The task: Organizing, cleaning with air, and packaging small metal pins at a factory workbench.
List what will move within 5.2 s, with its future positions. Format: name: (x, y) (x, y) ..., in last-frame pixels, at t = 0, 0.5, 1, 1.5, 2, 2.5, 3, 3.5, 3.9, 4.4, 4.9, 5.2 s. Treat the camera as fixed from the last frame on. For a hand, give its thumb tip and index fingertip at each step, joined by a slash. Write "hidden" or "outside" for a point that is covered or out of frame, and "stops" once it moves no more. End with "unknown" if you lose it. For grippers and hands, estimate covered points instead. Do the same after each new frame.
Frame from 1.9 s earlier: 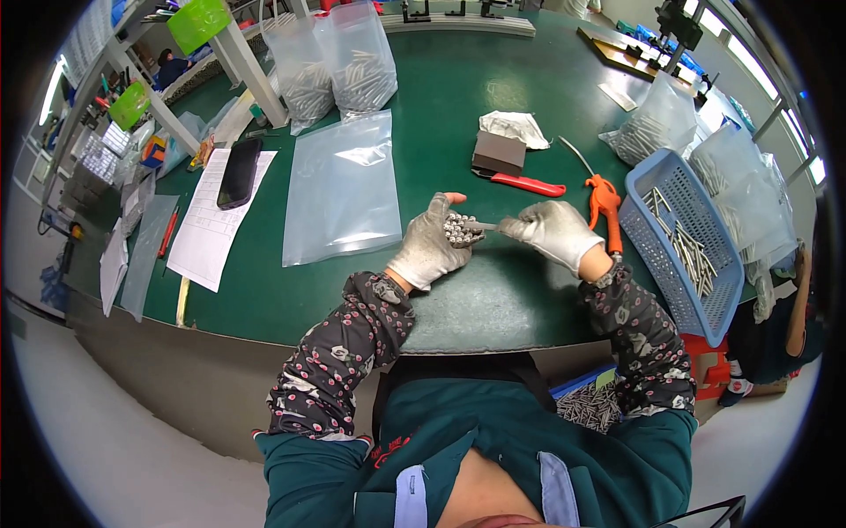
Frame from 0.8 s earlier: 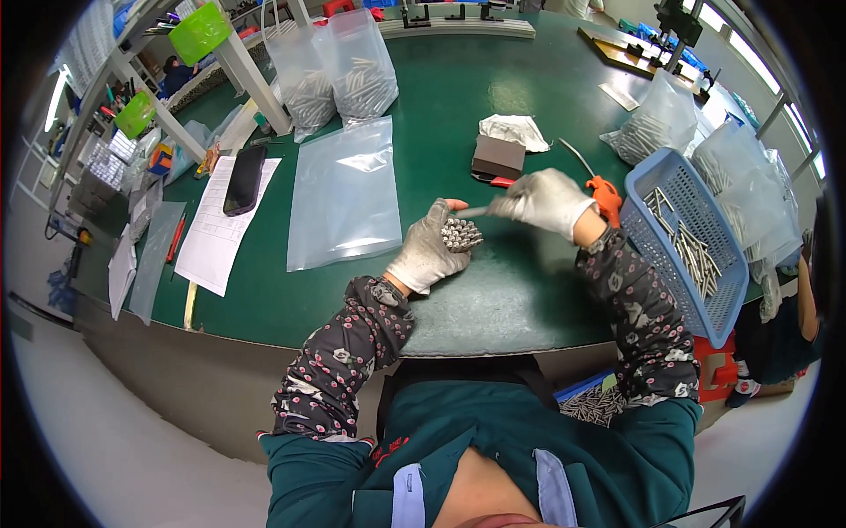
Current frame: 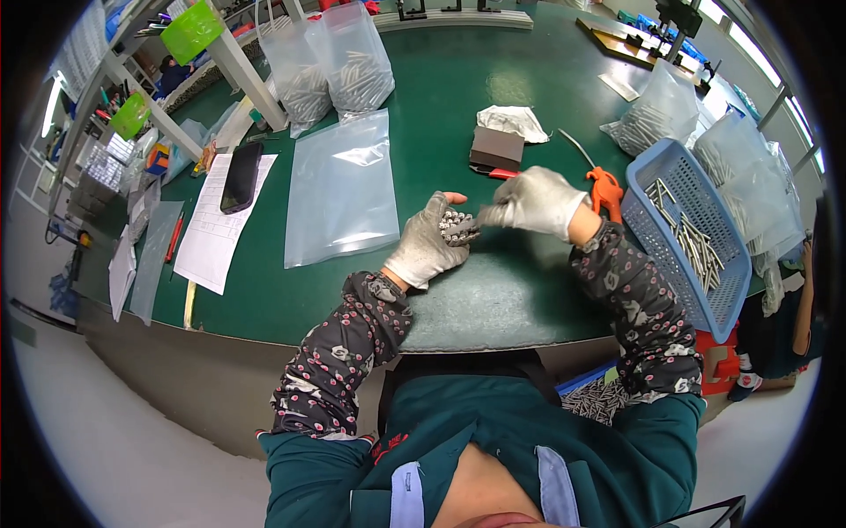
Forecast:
bundle of metal pins: (457, 228) (452, 232) (450, 236) (442, 259) (426, 268) (421, 267) (416, 269) (413, 259) (388, 265) (413, 273) (420, 276) (423, 277)
thin metal file with red handle: (484, 219) (495, 202) (510, 187) (518, 196) stops
clear plastic bag of metal pins: (653, 117) (653, 117) (653, 117) (653, 117) (643, 132) (647, 133) (644, 134) (647, 129) (654, 128) stops
left hand: (466, 249)/(463, 204) (462, 249)/(456, 206) (460, 253)/(455, 211) (458, 275)/(450, 234) (444, 289)/(433, 238) (442, 286)/(426, 236) (425, 268)/(420, 243) (427, 265)/(422, 235) (386, 239)/(388, 246) (436, 292)/(424, 249) (439, 287)/(428, 255) (439, 293)/(436, 254)
right hand: (477, 221)/(502, 209) (490, 204)/(514, 202) (503, 182)/(512, 185) (612, 120)/(612, 121) (651, 107)/(652, 111) (663, 114)/(664, 120) (654, 115)/(655, 123) (647, 109)/(648, 125) (645, 106)/(643, 115) (673, 151)/(674, 152) (670, 129)/(673, 129) (704, 143)/(707, 142)

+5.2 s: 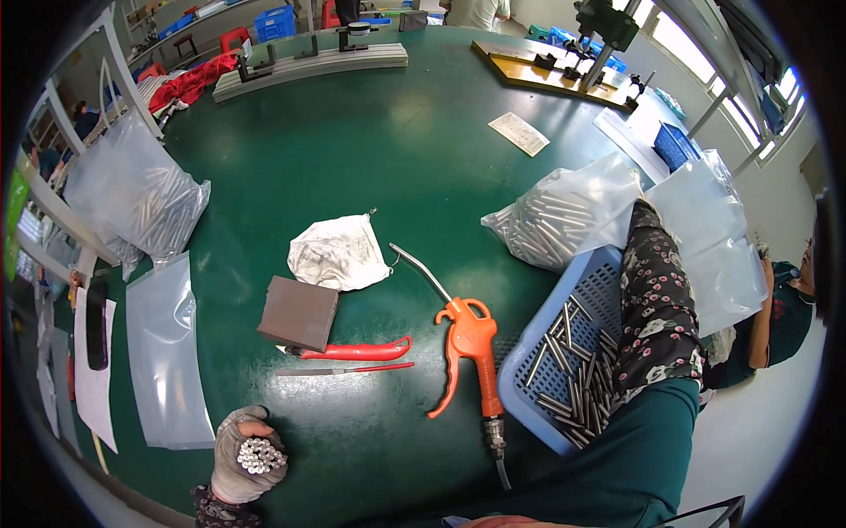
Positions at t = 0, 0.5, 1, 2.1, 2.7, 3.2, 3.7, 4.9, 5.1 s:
bundle of metal pins: (260, 457) (255, 459) (264, 438) (274, 444) (273, 446) (273, 449) (275, 450) (271, 457) (272, 456)
printed paper slip: hidden (572, 128) (473, 108) (446, 86) (449, 94) (456, 96) (471, 80) (408, 117) (408, 117)
right hand: (598, 169)/(601, 166) (590, 127)/(591, 121) (522, 85)/(510, 79) (475, 126)/(457, 127) (471, 140)/(454, 144) (473, 142)/(456, 143) (481, 119)/(468, 120) (455, 81)/(469, 99) (485, 66)/(487, 77)

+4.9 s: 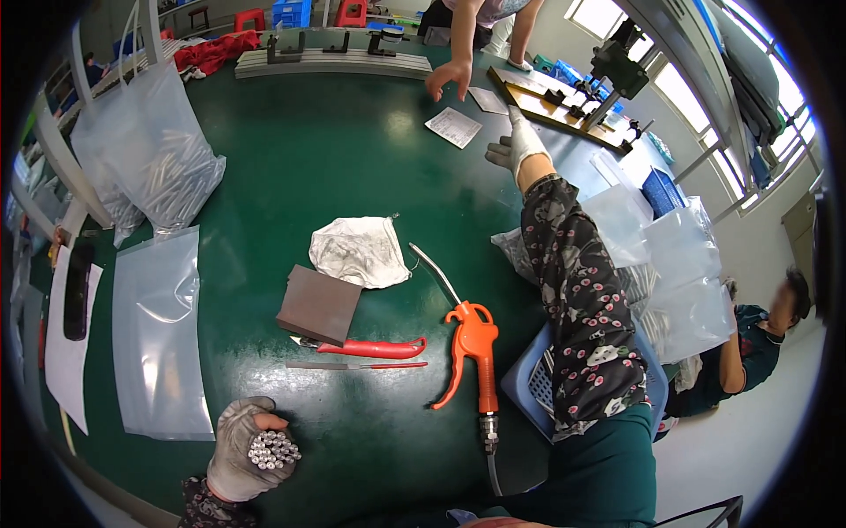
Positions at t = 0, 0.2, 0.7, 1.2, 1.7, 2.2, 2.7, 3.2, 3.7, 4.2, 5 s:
bundle of metal pins: (272, 450) (274, 450) (278, 420) (282, 404) (292, 396) (283, 390) (281, 385) (296, 391) (291, 398) stops
brown sanding block: (319, 304) (319, 304) (319, 304) (319, 304) (322, 285) (300, 432) (297, 432) (352, 348) (356, 322) stops
orange air blow gun: (473, 335) (473, 335) (473, 335) (473, 335) (473, 335) (473, 335) (473, 335) (473, 335) (473, 335) (470, 323) (461, 365)
left hand: (292, 459)/(279, 432) (295, 463)/(283, 435) (294, 433)/(285, 406) (302, 422)/(288, 392) (307, 417)/(294, 380) (308, 410)/(292, 376) (304, 404)/(283, 363) (303, 408)/(290, 366) (303, 414)/(287, 371) stops
right hand: (508, 102)/(514, 121) (541, 95)/(537, 105) (601, 183)/(555, 157) (314, 412)/(320, 375) (314, 311)/(332, 261) (304, 455)/(297, 413) (305, 446)/(301, 408) (340, 371)/(360, 328) (308, 405)/(311, 366) (445, 340)/(456, 303) (452, 416)/(448, 376)

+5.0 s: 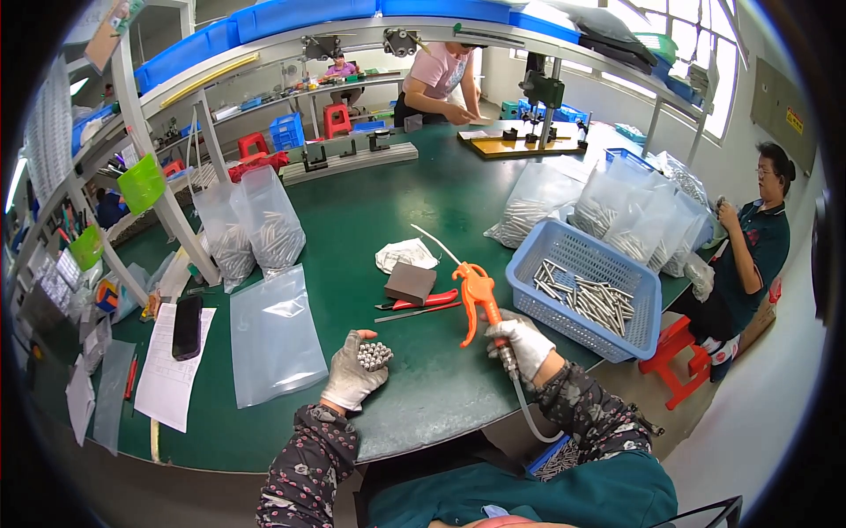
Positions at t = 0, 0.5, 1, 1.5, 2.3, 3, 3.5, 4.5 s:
bundle of metal pins: (374, 355) (371, 360) (378, 367) (375, 371) (371, 386) (374, 378) (379, 365) (387, 360)
orange air blow gun: (476, 288) (472, 400) (510, 395) (510, 358) (500, 360) (498, 371) (514, 392) (515, 373)
left hand: (386, 368)/(373, 338) (385, 371)/(375, 352) (386, 376)/(379, 356) (385, 381)/(378, 362) (383, 395)/(374, 377) (386, 389)/(377, 369) (389, 378)/(382, 356) (393, 371)/(389, 351)
right hand: (487, 334)/(480, 317) (507, 435)/(446, 435) (511, 436)/(489, 432) (512, 396)/(486, 399) (508, 397)/(480, 409) (499, 406)/(475, 406) (514, 431)/(498, 421) (522, 402)/(531, 396)

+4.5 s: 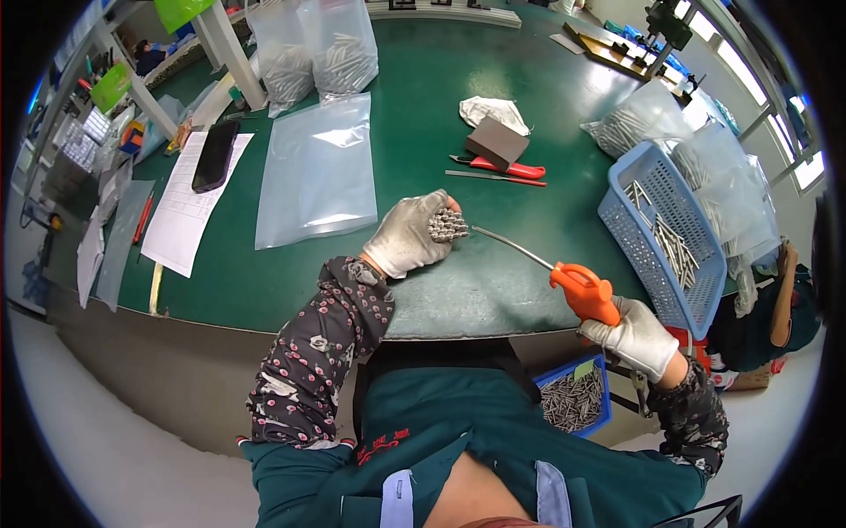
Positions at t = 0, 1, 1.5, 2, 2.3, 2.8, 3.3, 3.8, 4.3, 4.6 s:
orange air blow gun: (584, 292) (563, 276) (575, 277) (574, 286) (569, 288) (571, 281) (558, 271) (562, 269) (563, 267) (558, 274)
right hand: (581, 329)/(585, 324) (559, 313)/(568, 298) (570, 314)/(576, 301) (570, 323)/(575, 310) (565, 329)/(570, 313) (566, 318)/(570, 306) (554, 308)/(561, 295) stops

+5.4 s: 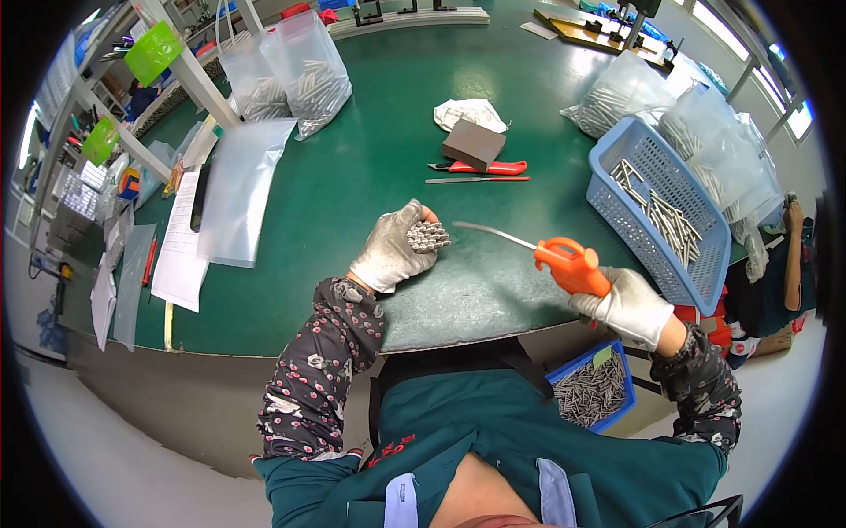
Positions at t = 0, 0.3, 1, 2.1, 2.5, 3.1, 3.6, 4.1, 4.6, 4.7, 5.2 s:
orange air blow gun: (572, 265) (576, 279) (555, 183) (544, 176) stops
left hand: (437, 251)/(432, 228) (434, 250)/(431, 226) (438, 251)/(433, 227) (449, 260)/(426, 192) (451, 256)/(415, 182) (450, 254)/(402, 176) (450, 256)/(415, 180) (449, 257)/(421, 182) (449, 255)/(419, 178) (450, 254)/(423, 177) (439, 250)/(427, 185)
right hand: (572, 303)/(575, 295) (575, 320)/(583, 310) (560, 197)/(575, 169) (421, 244)/(427, 210) (422, 243)/(430, 211) (423, 242)/(429, 209) (422, 247)/(430, 212) (441, 238)/(434, 211) (437, 235)/(433, 208) (437, 235)/(432, 209) (468, 258)/(477, 232)

